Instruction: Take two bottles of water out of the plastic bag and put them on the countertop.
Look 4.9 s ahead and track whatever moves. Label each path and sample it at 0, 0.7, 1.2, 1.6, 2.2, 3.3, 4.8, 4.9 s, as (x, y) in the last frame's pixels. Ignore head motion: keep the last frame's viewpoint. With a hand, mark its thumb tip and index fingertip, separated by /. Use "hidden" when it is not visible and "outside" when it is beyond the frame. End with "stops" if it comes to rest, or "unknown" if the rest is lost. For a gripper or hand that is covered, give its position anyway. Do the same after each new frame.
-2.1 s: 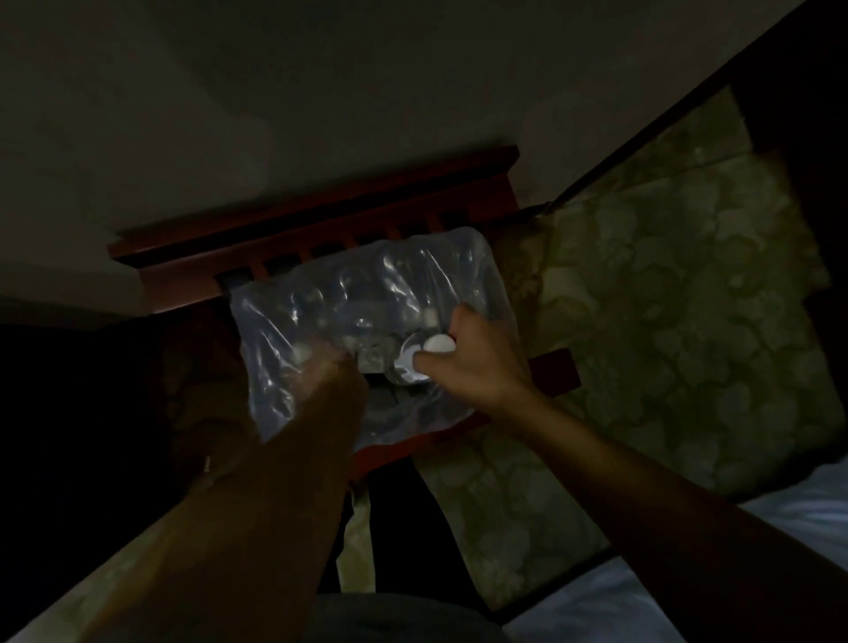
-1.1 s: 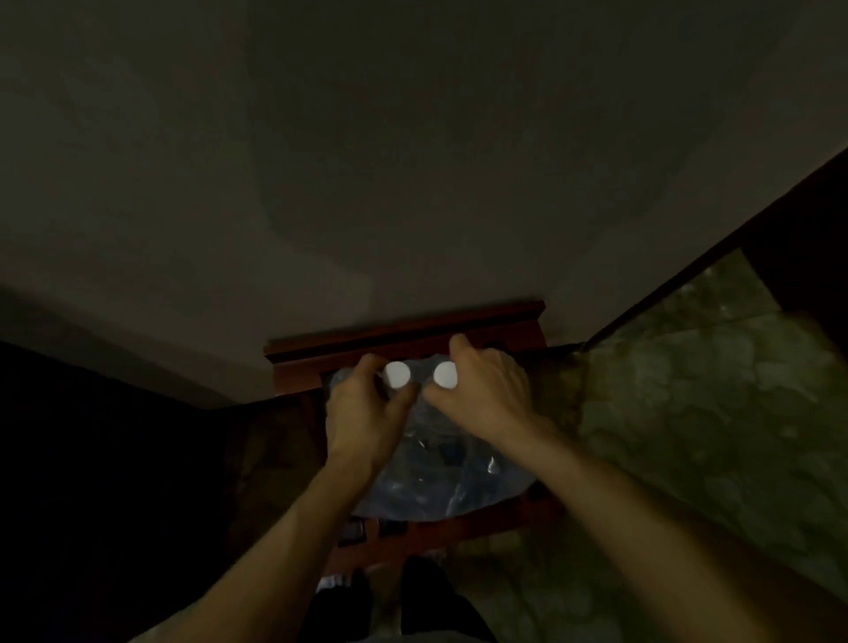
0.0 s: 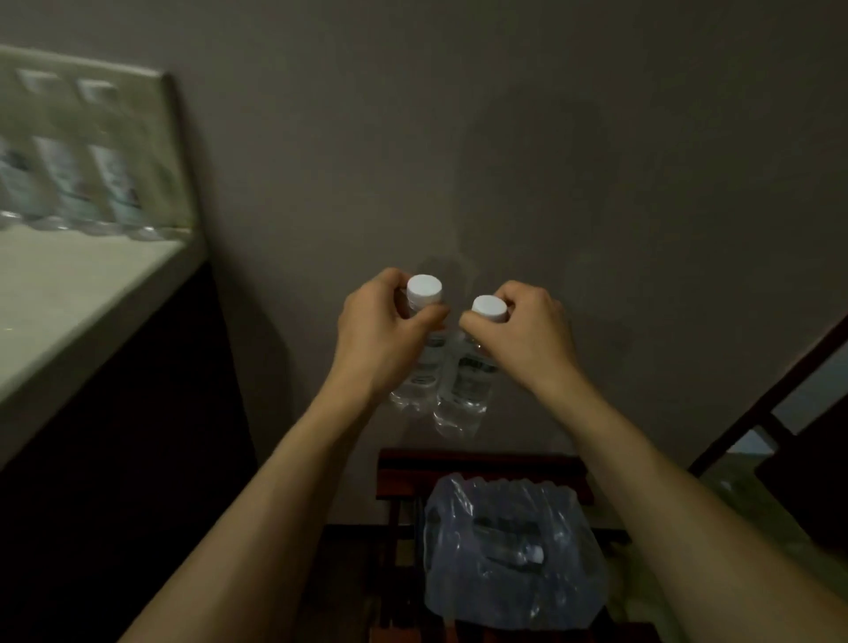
clear water bottle with white cap: (420, 347) outside outside outside outside outside outside outside
clear water bottle with white cap: (470, 369) (55, 350) outside outside outside outside outside outside
left hand: (446, 303)/(423, 306) outside outside outside outside outside outside outside
right hand: (464, 316)/(490, 323) outside/(76, 233) outside outside outside outside outside/(10, 206) outside/(15, 203)

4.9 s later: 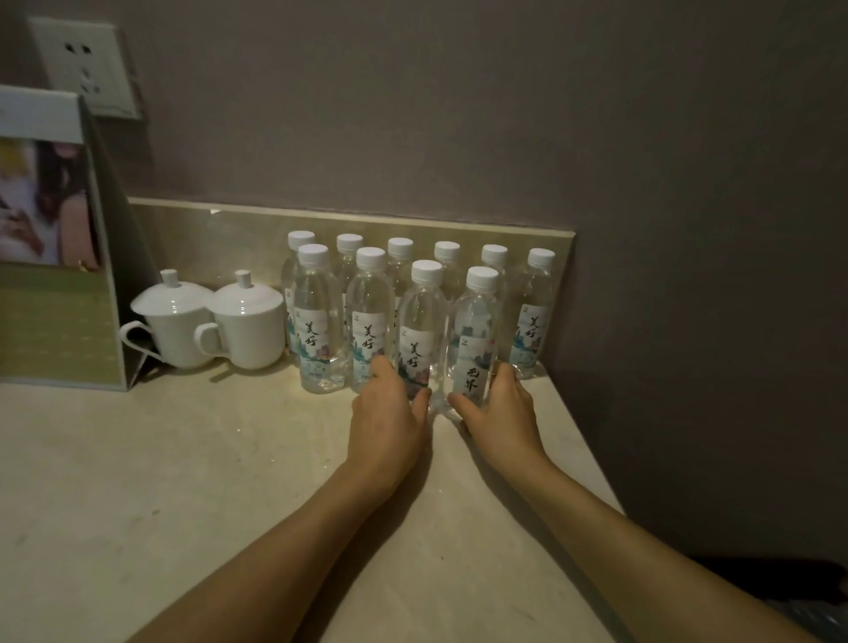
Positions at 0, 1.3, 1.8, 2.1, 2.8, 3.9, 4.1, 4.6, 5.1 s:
clear water bottle with white cap: (472, 343) (469, 337) (468, 333) stops
left hand: (426, 383)/(396, 362) (445, 262)/(424, 261) (448, 256)/(425, 261) (446, 256)/(423, 257) (442, 259)/(420, 255) (422, 369)/(413, 388) (425, 366)/(414, 381) (426, 366)/(416, 379) (451, 377)/(442, 400)
right hand: (450, 392)/(482, 368) (445, 380)/(480, 359) (445, 373)/(478, 356) (446, 368)/(481, 347) (447, 363)/(475, 357) (444, 365)/(479, 353) (444, 365)/(479, 354) (446, 364)/(480, 355) (460, 374)/(485, 356)

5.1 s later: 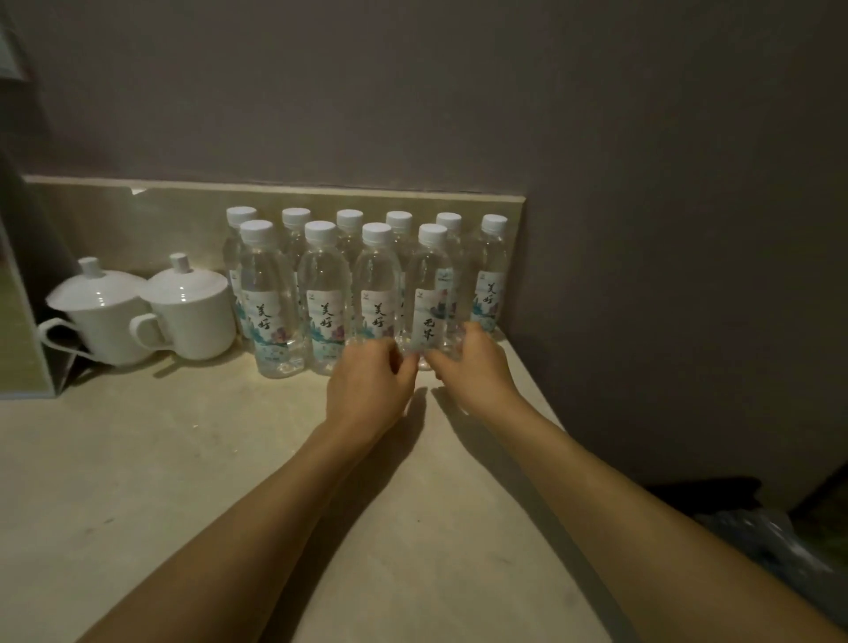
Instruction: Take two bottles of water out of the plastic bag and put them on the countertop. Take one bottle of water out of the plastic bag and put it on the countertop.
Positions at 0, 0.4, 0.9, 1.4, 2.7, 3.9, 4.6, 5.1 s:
clear water bottle with white cap: hidden hidden hidden outside (764, 569) (814, 460) (773, 371) (562, 352)
left hand: (415, 349)/(408, 373) (585, 359)/(589, 396) outside (831, 552)/outside (745, 558)/(742, 558) (807, 438)/(814, 447) (814, 365)/(773, 367) (599, 356)/(590, 333)
right hand: (424, 345)/(446, 325) (615, 368)/(617, 367) outside outside (754, 576)/(727, 558) (844, 505)/(825, 455) (791, 419)/(779, 402) (563, 400)/(559, 357)

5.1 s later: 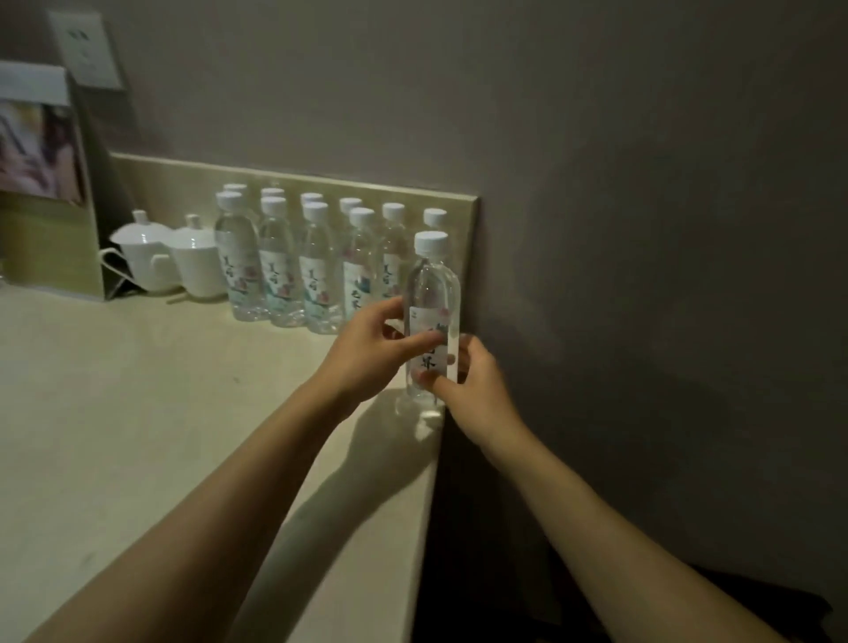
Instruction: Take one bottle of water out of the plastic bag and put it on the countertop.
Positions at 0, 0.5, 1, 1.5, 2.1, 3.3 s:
clear water bottle with white cap: (428, 327) (403, 298) (407, 285) stops
left hand: (441, 332)/(442, 311) (408, 306)/(399, 284) (386, 314)/(384, 320) (381, 317)/(385, 331) (387, 314)/(392, 325) (384, 319)/(383, 336)
right hand: (415, 371)/(433, 335) (389, 333)/(400, 310) (389, 322)/(414, 312) (391, 319)/(420, 313) stops

